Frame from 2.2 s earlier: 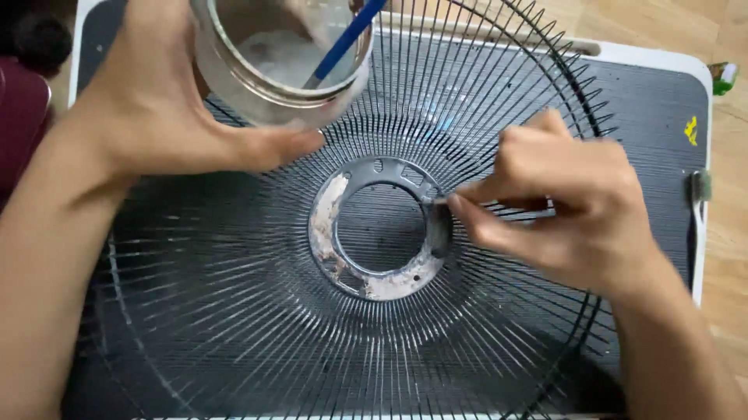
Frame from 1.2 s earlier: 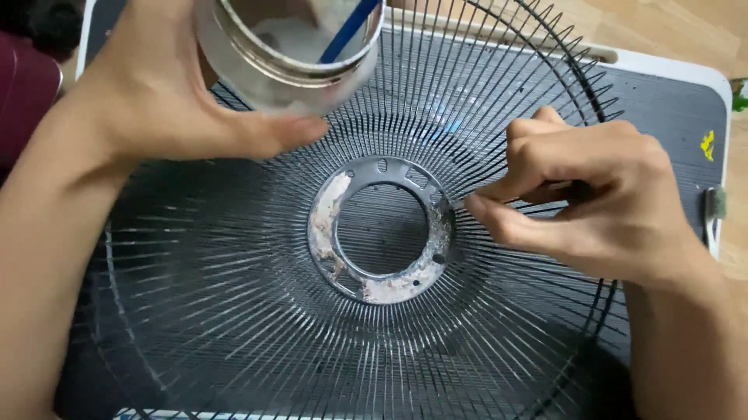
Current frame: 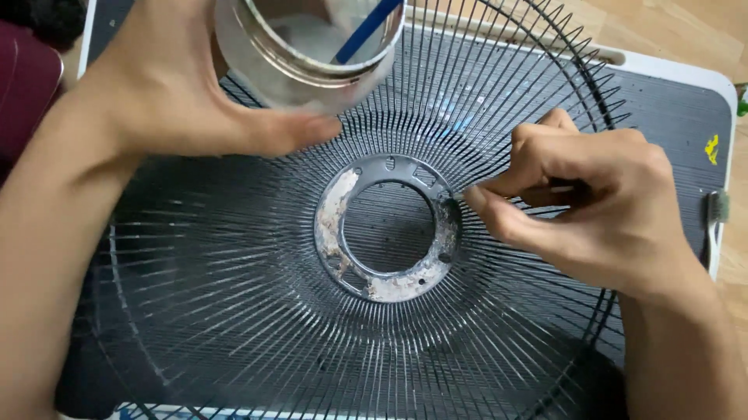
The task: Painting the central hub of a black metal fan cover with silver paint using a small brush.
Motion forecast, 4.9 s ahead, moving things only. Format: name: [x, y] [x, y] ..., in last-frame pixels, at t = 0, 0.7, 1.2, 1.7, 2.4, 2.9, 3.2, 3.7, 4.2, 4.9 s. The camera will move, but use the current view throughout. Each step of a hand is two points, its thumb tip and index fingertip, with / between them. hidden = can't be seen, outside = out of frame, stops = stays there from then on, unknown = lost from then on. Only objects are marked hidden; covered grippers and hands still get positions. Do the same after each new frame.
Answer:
glass jar with a blue-handled brush: [310, 49] [306, 57] [312, 56] [313, 58] [320, 56] [312, 57] [310, 61] [305, 63] [309, 67] [306, 70]
small thin metal-handled brush: [508, 195] [511, 209] [514, 201] [515, 208] [518, 203] [516, 199] [514, 203] [509, 207] stops
left hand: [320, 152]/outside [319, 158]/[324, 2] [323, 158]/outside [322, 159]/[329, 4] [328, 156]/[333, 0] [320, 156]/[325, 1] [321, 161]/[321, 0] [319, 163]/[318, 5] [318, 166]/[317, 13] [318, 168]/[318, 16]
right hand: [473, 211]/[521, 233] [476, 216]/[529, 239] [478, 215]/[527, 237] [477, 221]/[521, 239] [482, 219]/[522, 230] [479, 216]/[529, 233] [482, 221]/[531, 236] [477, 219]/[526, 244] [477, 216]/[527, 239] [480, 222]/[530, 246]

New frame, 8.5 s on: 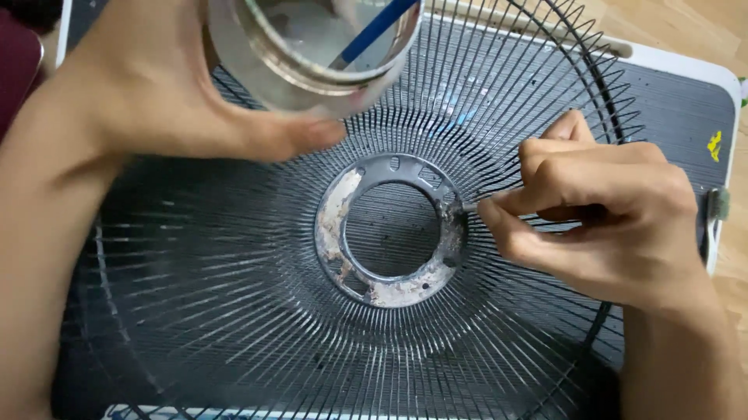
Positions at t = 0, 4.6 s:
small thin metal-handled brush: [514, 205] [524, 218]
right hand: [485, 214]/[535, 242] [504, 227]/[546, 259]

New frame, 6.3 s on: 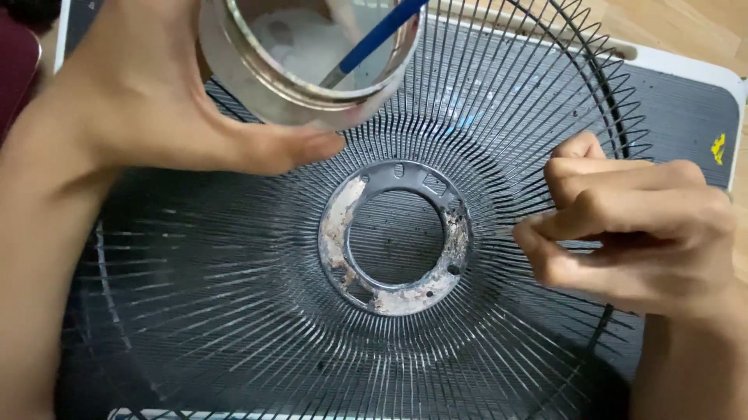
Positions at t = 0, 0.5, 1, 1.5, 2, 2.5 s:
glass jar with a blue-handled brush: [311, 58] [306, 58] [314, 59] [323, 59] [323, 59] [330, 56]
small thin metal-handled brush: [538, 229] [536, 225] [531, 214] [537, 234] [542, 230] [571, 229]
right hand: [519, 233]/[563, 258] [517, 234]/[558, 263] [513, 227]/[553, 255] [520, 246]/[558, 266] [525, 235]/[568, 266] [558, 238]/[592, 247]

